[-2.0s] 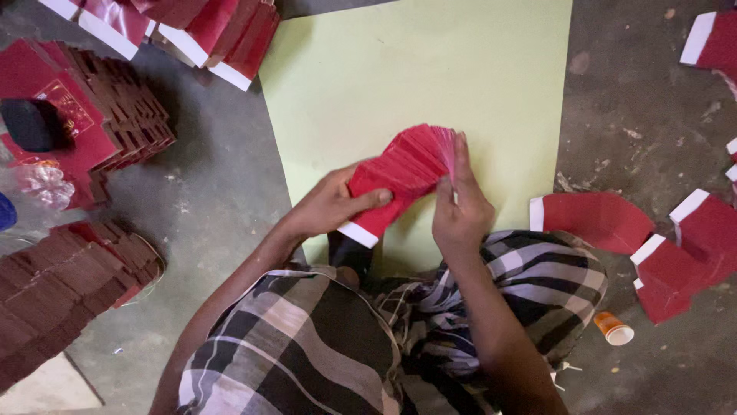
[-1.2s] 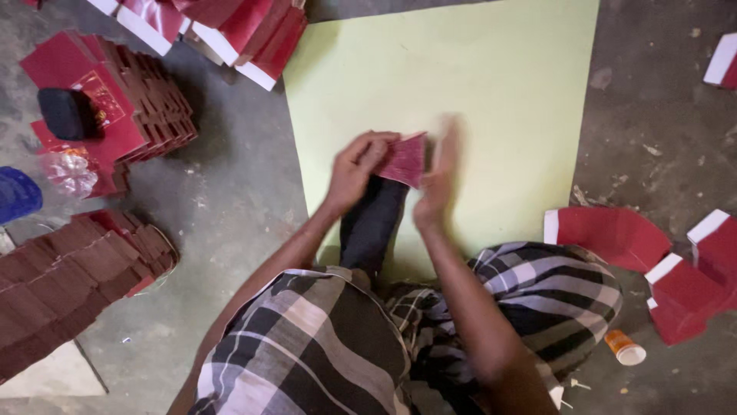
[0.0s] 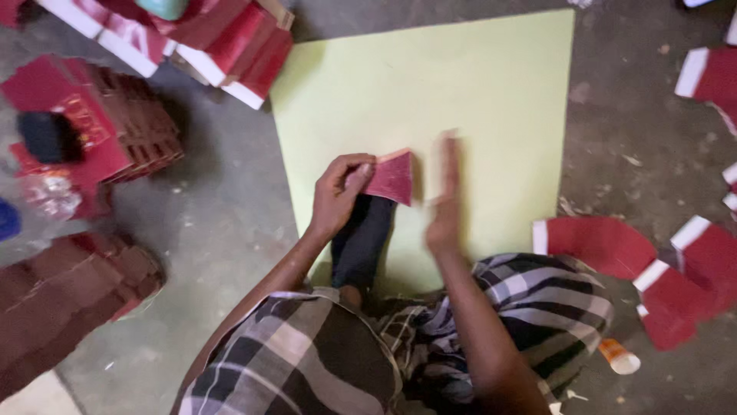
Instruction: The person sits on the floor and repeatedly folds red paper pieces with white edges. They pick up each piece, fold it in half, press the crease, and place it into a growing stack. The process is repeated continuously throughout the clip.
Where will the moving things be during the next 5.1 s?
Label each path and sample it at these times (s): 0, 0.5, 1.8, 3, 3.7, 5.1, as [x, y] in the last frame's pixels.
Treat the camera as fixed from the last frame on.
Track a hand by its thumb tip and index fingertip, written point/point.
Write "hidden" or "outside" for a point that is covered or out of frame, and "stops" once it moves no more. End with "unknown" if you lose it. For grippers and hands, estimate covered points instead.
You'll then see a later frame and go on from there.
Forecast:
stack of red paper pieces with white edges: [389, 178] [392, 172] [386, 155] [398, 162] [397, 162] [694, 262]
left hand: [373, 148]/[377, 139] [386, 188]/[384, 146] [399, 152]/[394, 144] [374, 155]/[383, 148] [371, 152]/[375, 151] [672, 297]/[623, 253]
right hand: [436, 177]/[454, 122] [436, 183]/[423, 127] [409, 117]/[422, 78] [426, 188]/[441, 137] [430, 151]/[401, 136] outside/[718, 233]

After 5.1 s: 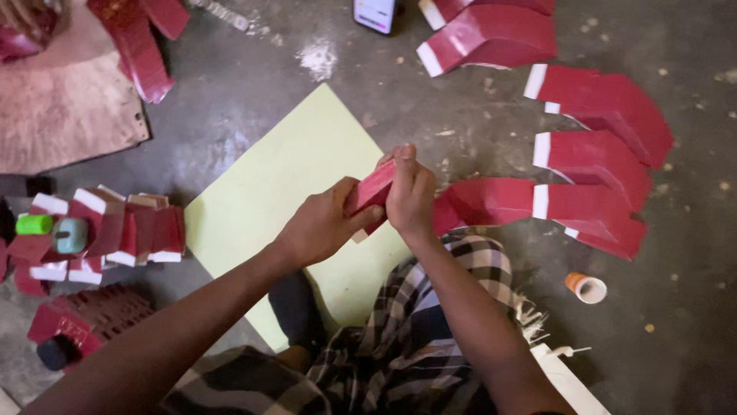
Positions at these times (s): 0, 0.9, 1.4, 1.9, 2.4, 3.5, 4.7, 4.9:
stack of red paper pieces with white edges: [373, 193] [385, 129] [404, 133] [418, 120] [464, 90] [484, 66] [484, 79] [476, 78]
left hand: [376, 217]/[353, 212] [378, 152]/[391, 150] [387, 153]/[402, 154] [400, 146]/[411, 149] [438, 117]/[441, 123] [448, 102]/[458, 78] [442, 102]/[456, 80] [442, 108]/[453, 83]
right hand: [410, 148]/[384, 169] [389, 132]/[418, 87] [421, 148]/[449, 121] [420, 139]/[441, 121] [456, 124]/[462, 118] [473, 88]/[477, 91] [493, 103]/[502, 105] [499, 99]/[511, 112]

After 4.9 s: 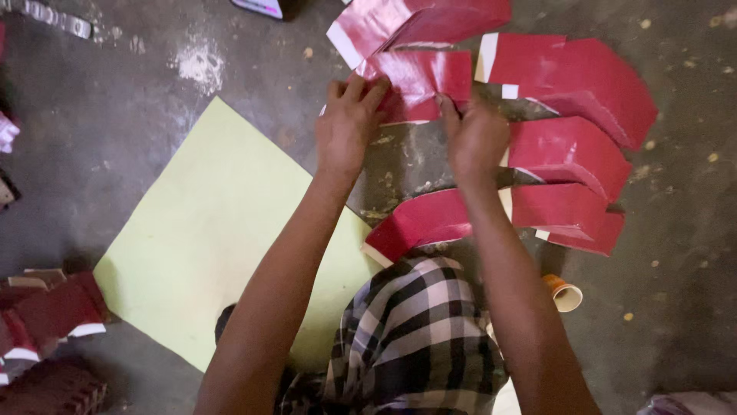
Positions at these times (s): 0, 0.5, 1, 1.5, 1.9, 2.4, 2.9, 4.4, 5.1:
stack of red paper pieces with white edges: [430, 219] [430, 219] [447, 216] [449, 217] [439, 205] [438, 198] [434, 201] [425, 189] [421, 195]
left hand: [381, 115]/[386, 81] [414, 222]/[399, 181] [421, 244]/[408, 188] [420, 244]/[408, 187] [417, 235]/[399, 182] [415, 234]/[396, 182] [414, 233]/[394, 179] [406, 224]/[381, 173] [410, 224]/[375, 163]
right hand: [451, 88]/[470, 100] [514, 228]/[515, 218] [492, 243]/[499, 228] [484, 256]/[491, 228] [474, 238]/[475, 221] [490, 213]/[515, 191] [486, 222]/[490, 209] [483, 175]/[486, 167] [436, 186]/[445, 172]

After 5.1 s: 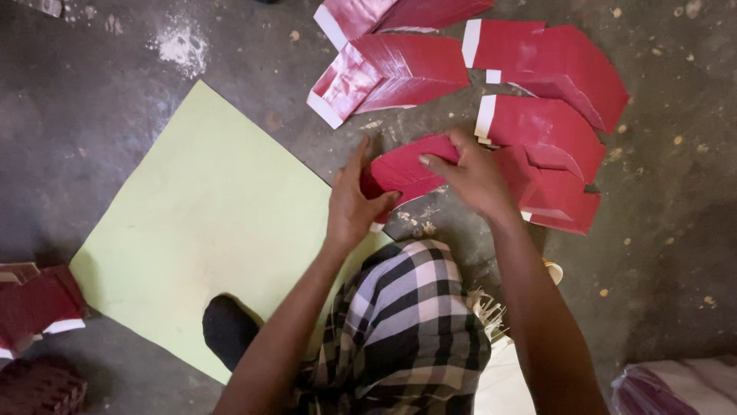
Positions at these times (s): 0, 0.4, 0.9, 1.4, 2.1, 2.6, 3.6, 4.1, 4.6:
stack of red paper pieces with white edges: [408, 171] [403, 175] [342, 257] [170, 392] [218, 353] [205, 351] [215, 359] [200, 362] [208, 347]
left hand: [398, 198]/[362, 138] [392, 196]/[380, 165] [318, 286]/[315, 242] outside/[144, 404] [228, 369]/[208, 342] [230, 370]/[187, 351] [216, 361]/[242, 346] [204, 372]/[220, 346] [204, 366]/[189, 340]
right hand: [423, 160]/[431, 147] [434, 163]/[446, 142] [452, 241]/[445, 202] outside [211, 374]/[214, 314] [213, 345]/[226, 291] [216, 343]/[195, 311] [208, 353]/[183, 323] [210, 339]/[225, 273]

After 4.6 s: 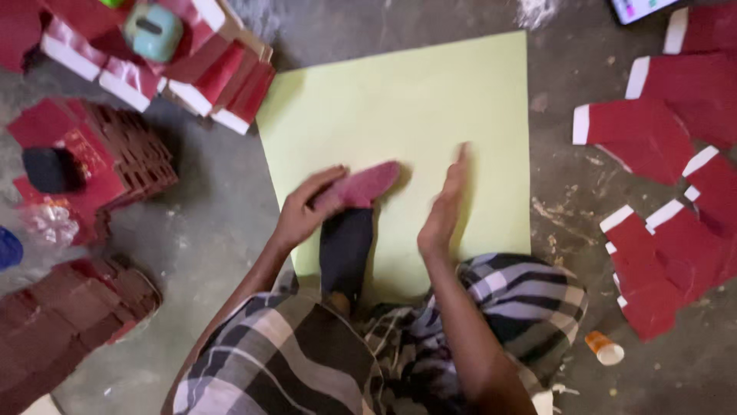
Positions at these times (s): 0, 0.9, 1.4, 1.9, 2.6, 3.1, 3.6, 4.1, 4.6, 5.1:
stack of red paper pieces with white edges: [360, 188] [372, 176] [372, 182] [363, 157] [369, 175] [370, 160] [367, 163] [366, 161] [368, 163] [366, 168]
left hand: [347, 200]/[344, 168] [354, 172]/[359, 168] [369, 196]/[367, 163] [355, 167]/[345, 136] [349, 167]/[355, 162] [359, 171]/[356, 155] [368, 178]/[355, 138] [367, 175]/[355, 141] [366, 178]/[356, 141] [368, 180]/[358, 148]
right hand: [416, 190]/[447, 151] [428, 179]/[428, 150] [409, 187]/[388, 150] [370, 189]/[378, 163] [380, 191]/[403, 144] [371, 209]/[388, 168] [375, 215]/[380, 181] [377, 212]/[380, 180] [385, 200]/[383, 172] [382, 201]/[383, 184]

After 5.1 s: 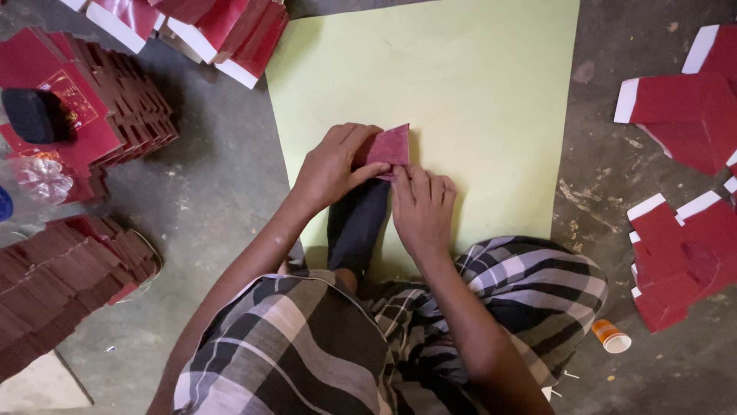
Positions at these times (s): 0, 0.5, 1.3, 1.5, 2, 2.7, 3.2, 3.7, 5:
stack of red paper pieces with white edges: [385, 150] [385, 154] [397, 167] [390, 162] [413, 174] [388, 164] [391, 146] [397, 150] [381, 164]
left hand: [387, 165]/[379, 127] [372, 165]/[369, 138] [374, 141]/[379, 138] [392, 181]/[383, 145] [415, 198]/[403, 177] [363, 143]/[366, 136] [378, 137]/[386, 138] [388, 169]/[384, 134] [375, 172]/[375, 148]
right hand: [398, 187]/[402, 169] [383, 199]/[402, 164] [450, 142]/[436, 97] [445, 125]/[397, 114] [456, 110]/[418, 139] [466, 173]/[486, 137] [427, 181]/[468, 132] [460, 140]/[415, 126] [406, 177]/[406, 146]

